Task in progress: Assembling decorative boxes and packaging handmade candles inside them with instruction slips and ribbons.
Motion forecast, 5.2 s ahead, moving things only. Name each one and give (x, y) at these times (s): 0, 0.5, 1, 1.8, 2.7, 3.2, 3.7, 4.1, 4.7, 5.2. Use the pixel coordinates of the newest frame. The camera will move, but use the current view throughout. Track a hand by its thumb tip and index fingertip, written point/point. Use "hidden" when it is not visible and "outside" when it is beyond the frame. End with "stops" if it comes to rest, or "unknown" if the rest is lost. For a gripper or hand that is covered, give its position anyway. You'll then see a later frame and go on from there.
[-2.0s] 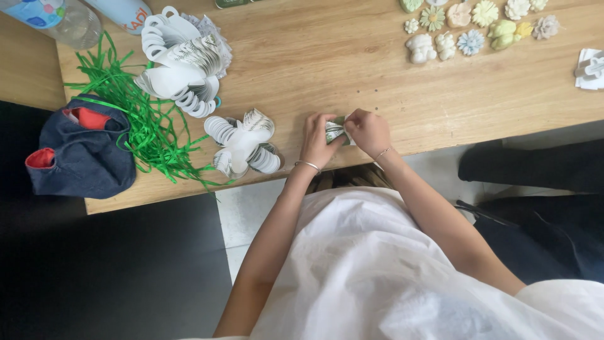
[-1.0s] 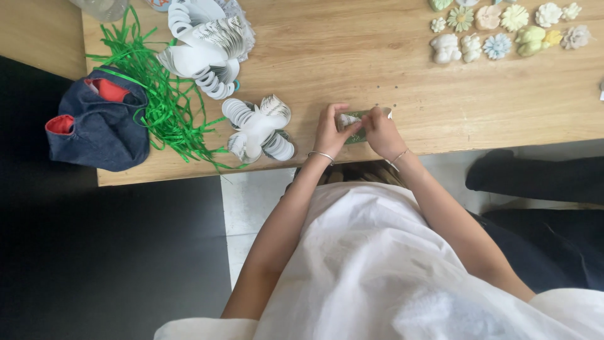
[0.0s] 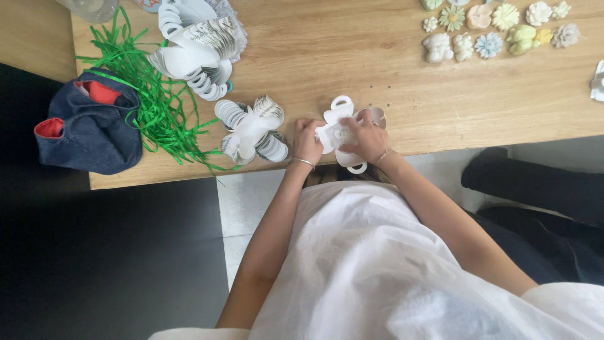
green and white folding gift box: (345, 134) (304, 114) (245, 124) (227, 138) (239, 131) stops
small cream flower candle: (341, 135) (353, 123) (365, 112) (365, 112) (365, 112) (368, 117) (325, 120) (318, 134) (333, 115) (313, 107)
printed instruction slip: (338, 136) (369, 113) (366, 112) (366, 112) (366, 112) (368, 117) (334, 115) (330, 132) (339, 110) (325, 104)
clear plastic wrapper: hidden hidden hidden hidden hidden hidden (336, 113) (333, 130) (341, 110) (342, 99)
left hand: (317, 138)/(323, 125) (265, 127)/(263, 113) (214, 146)/(205, 135) (266, 158)/(246, 144) (276, 167)/(263, 176) (321, 154)/(305, 149) (316, 85)/(319, 90) (327, 95)/(321, 79) (271, 80)/(272, 69) (316, 108)/(313, 97)
right hand: (342, 150)/(341, 122) (360, 119)/(376, 104) (262, 120)/(262, 87) (229, 130)/(228, 123) (257, 121)/(245, 84) (377, 104)/(383, 100) (354, 100)/(360, 99) (345, 123)/(333, 93) (346, 109)/(338, 91) (352, 102)/(368, 83)

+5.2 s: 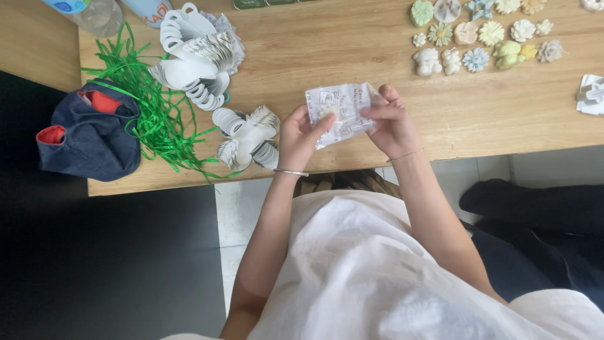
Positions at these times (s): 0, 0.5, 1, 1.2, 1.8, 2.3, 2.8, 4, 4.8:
small cream flower candle: (327, 116) (318, 110) (333, 115) (339, 119) (353, 112) (348, 119) (343, 116) (349, 113) (352, 108)
printed instruction slip: (340, 113) (329, 108) (338, 117) (336, 118) (309, 172) (326, 164) (337, 163) (335, 160) (344, 162)
clear plastic wrapper: (357, 109) (370, 114) (365, 129) (365, 128) hidden hidden hidden hidden hidden
left hand: (331, 118)/(328, 107) (322, 113)/(311, 104) (329, 121)/(323, 114) (331, 119)/(317, 122) (317, 123)/(323, 124) (344, 131)/(343, 126) (337, 116)/(334, 111) (352, 124)/(339, 100) (349, 118)/(330, 83)
right hand: (366, 112)/(383, 94) (370, 104)/(358, 97) (350, 126)/(344, 113) (346, 125)/(339, 115) (369, 105)/(354, 100) (360, 116)/(347, 111) (351, 129)/(343, 103) (366, 112)/(355, 105) (358, 123)/(353, 96)

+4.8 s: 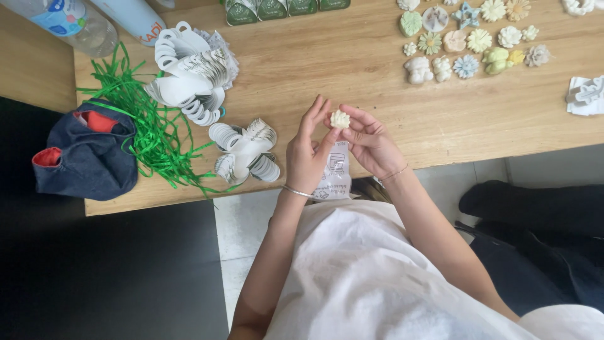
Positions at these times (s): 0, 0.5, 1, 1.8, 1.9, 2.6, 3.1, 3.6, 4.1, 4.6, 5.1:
small cream flower candle: (340, 119) (342, 122) (401, 101) (425, 89) (424, 90) (413, 94) stops
printed instruction slip: (334, 172) (330, 171) (329, 177) (317, 187) (314, 186) (314, 136) (313, 174) (290, 176) (292, 160) (296, 160) (292, 155)
left hand: (337, 129)/(318, 95) (338, 134)/(334, 112) (339, 137)/(331, 122) (325, 152)/(322, 152) (319, 159)/(311, 166) (291, 121)/(289, 115) (304, 143)/(278, 122) (263, 136)/(256, 153) (274, 141)/(264, 133) (267, 139)/(262, 126) (262, 133)/(255, 121)
right hand: (347, 132)/(341, 106) (351, 134)/(346, 107) (397, 110)/(402, 96) (418, 98)/(432, 85) (416, 98)/(431, 84) (331, 117)/(318, 121) (317, 153)/(312, 158) (307, 148)/(304, 151) (309, 128)/(307, 133) (317, 131)/(316, 132) (317, 130)/(315, 131)

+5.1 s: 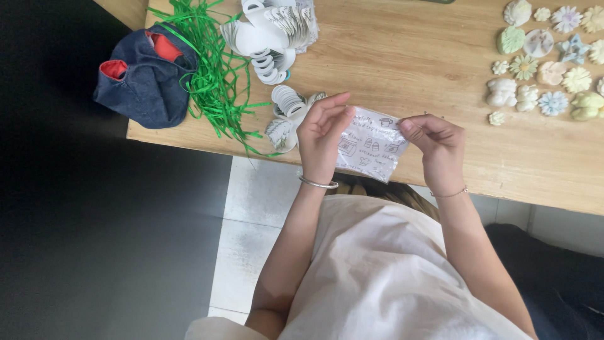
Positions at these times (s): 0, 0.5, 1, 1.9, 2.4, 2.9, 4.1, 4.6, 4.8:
printed instruction slip: (370, 144) (374, 165) (380, 161) (381, 157) (374, 145) (367, 125) (301, 7) (298, 23) (301, 19)
large stack of flat box blanks: (266, 32) (266, 32) (266, 32) (266, 32) (266, 32) (266, 32) (256, 17) stops
left hand: (350, 113)/(346, 98) (376, 137)/(368, 94) (385, 138)/(375, 102) (378, 132)/(364, 110) (373, 120)/(366, 120) (347, 101)/(347, 104) (259, 17)/(257, 39) (250, 19)/(255, 29) (248, 18)/(258, 20)
right hand: (404, 125)/(400, 125) (382, 130)/(385, 122) (396, 124)/(399, 121) (428, 104)/(423, 102) (386, 132)/(387, 126) (391, 112)/(383, 110) outside (303, 16)/(298, 2) (303, 17)/outside

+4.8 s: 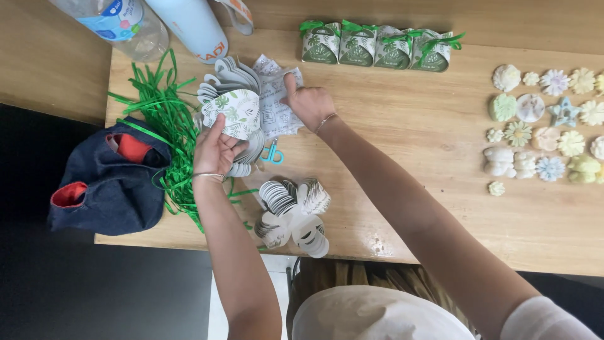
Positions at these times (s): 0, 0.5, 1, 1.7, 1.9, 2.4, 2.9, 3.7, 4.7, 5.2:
printed instruction slip: (280, 102) (294, 110) stops
large stack of flat box blanks: (231, 113) (249, 109) (248, 130) stops
green and white folding gift box: (431, 52) (431, 52) (431, 52) (408, 154) (400, 204) (394, 225) (396, 221) (392, 226) (408, 242) (393, 247)
green ribbon: (441, 42) (441, 42) (441, 42) (424, 157) (421, 217) (405, 242) (441, 240) (408, 223) (488, 242) (401, 337)
left hand: (217, 116)/(230, 113) (294, 123)/(268, 113) (322, 219)/(292, 195) (386, 252)/(386, 234) (417, 255)/(416, 219) (399, 242)/(400, 222) (399, 242)/(399, 220) (398, 248)/(398, 223) (426, 270)/(401, 218) (419, 325)/(399, 313)
right hand: (282, 99)/(289, 81) (320, 97)/(321, 90) (463, 59)/(482, 29) (437, 158)/(438, 148) (423, 214)/(421, 203) (412, 255)/(415, 239) (495, 211)/(490, 211) (404, 229)/(410, 228) (517, 241)/(517, 242) (431, 298)/(435, 301)

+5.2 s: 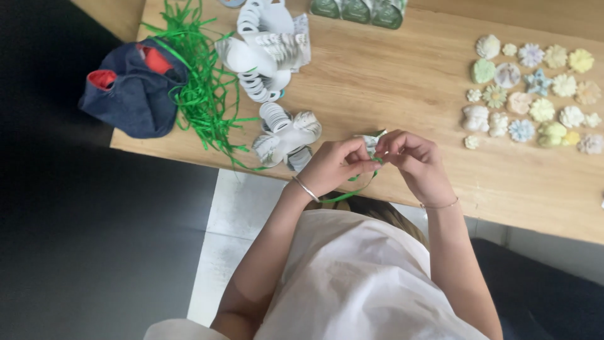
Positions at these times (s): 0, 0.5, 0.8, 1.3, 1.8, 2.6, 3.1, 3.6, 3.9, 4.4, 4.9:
green and white folding gift box: (372, 144) (372, 144) (372, 144) (372, 144) (372, 144) (386, 154) (386, 154) (385, 153) (384, 155) (381, 157) (377, 156)
green ribbon: (363, 179) (337, 163) (216, 118) (207, 102) hidden hidden hidden hidden hidden hidden hidden
left hand: (377, 164)/(363, 161) (315, 164)/(315, 171) (206, 96)/(216, 93) (207, 104)/(210, 94) (327, 136)/(327, 117) (388, 168)/(392, 137) (372, 165)/(376, 140) (382, 152)/(384, 145) (382, 153)/(383, 146) (369, 151)/(354, 157) (366, 165)/(362, 127)
right hand: (390, 154)/(393, 154) (355, 169)/(350, 167) (390, 155)/(381, 156) (394, 152)/(386, 151) (377, 158)/(394, 135) (389, 148)/(392, 142) (420, 148)/(423, 151) (392, 150)/(394, 152) (388, 151)/(392, 152) (396, 155)/(396, 153) (370, 173)/(378, 145)

